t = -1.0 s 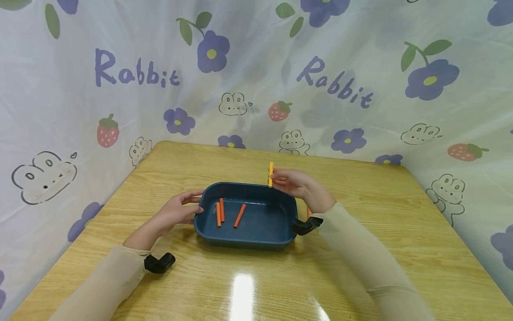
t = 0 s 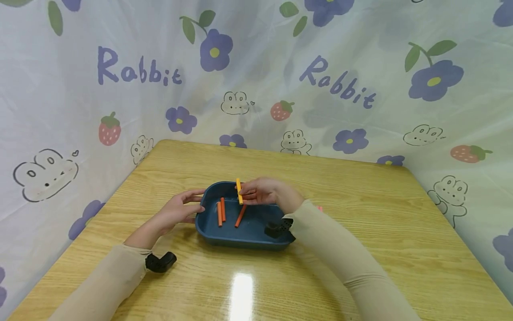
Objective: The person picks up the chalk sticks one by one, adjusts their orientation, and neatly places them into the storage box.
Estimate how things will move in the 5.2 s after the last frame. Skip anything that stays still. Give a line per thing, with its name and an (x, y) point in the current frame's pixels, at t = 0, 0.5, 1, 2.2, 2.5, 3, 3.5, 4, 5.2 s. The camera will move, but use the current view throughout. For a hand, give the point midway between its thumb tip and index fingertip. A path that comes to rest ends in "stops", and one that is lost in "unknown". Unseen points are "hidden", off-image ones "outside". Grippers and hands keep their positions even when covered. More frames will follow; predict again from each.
yellow chalk stick: (240, 191) (234, 200) (227, 210) stops
right hand: (229, 190) (224, 201) (223, 200) (251, 195) (267, 200) (293, 204) (307, 212) (319, 212) (315, 211)

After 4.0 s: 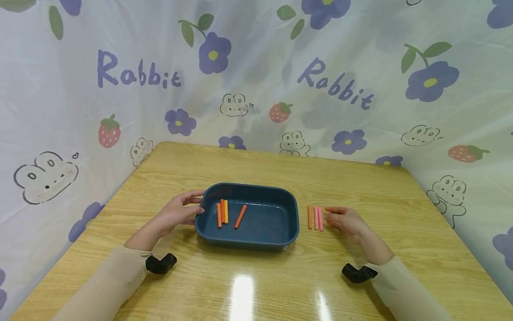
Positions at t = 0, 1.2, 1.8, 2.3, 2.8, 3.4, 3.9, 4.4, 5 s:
bright pink chalk stick: (321, 218) (321, 211) (314, 201) (304, 194) (287, 186) (263, 184) (246, 189) (236, 197) (230, 205)
right hand: (318, 213) (314, 212) (307, 201) (298, 193) (280, 185) (253, 184) (236, 191) (226, 199) (223, 207)

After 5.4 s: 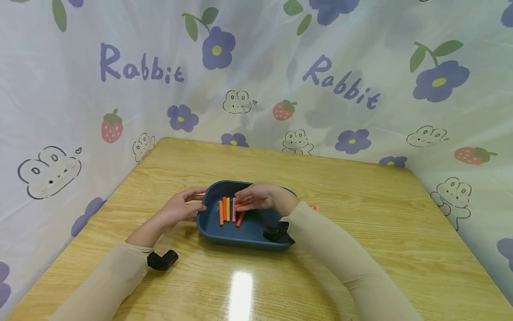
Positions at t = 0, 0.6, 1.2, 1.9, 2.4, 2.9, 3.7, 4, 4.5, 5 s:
pale salmon-pink chalk stick: (317, 209) (317, 209) (317, 209) (317, 209) (317, 209) (322, 224) (322, 210) (319, 202) (309, 192) (298, 185)
right hand: (226, 199) (240, 191) (265, 202) (302, 205) (311, 210) (309, 217) (313, 206) (308, 201) (299, 191) (288, 183)

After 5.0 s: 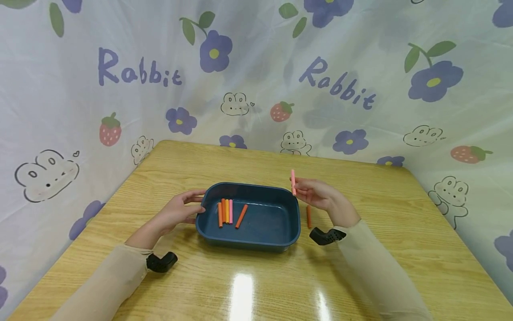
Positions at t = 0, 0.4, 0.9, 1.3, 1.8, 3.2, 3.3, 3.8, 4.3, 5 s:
pale salmon-pink chalk stick: (293, 183) (282, 180) (262, 185) (250, 193) (242, 201) (239, 211) stops
right hand: (285, 183) (273, 181) (253, 185) (239, 194) (231, 204) (239, 196) (242, 196) (261, 198) (286, 200) (306, 206)

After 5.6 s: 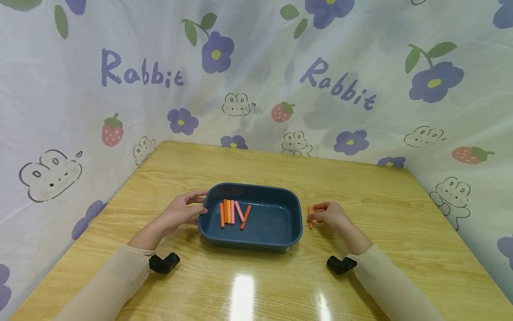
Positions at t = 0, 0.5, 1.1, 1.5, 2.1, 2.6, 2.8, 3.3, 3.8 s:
light orange chalk stick: (310, 217) (312, 218) (312, 207) (309, 197) (292, 183) (270, 188) (262, 193) (252, 202) (245, 211)
right hand: (303, 213) (303, 217) (305, 206) (301, 195) (284, 181) (262, 185) (253, 192) (242, 203) (239, 209)

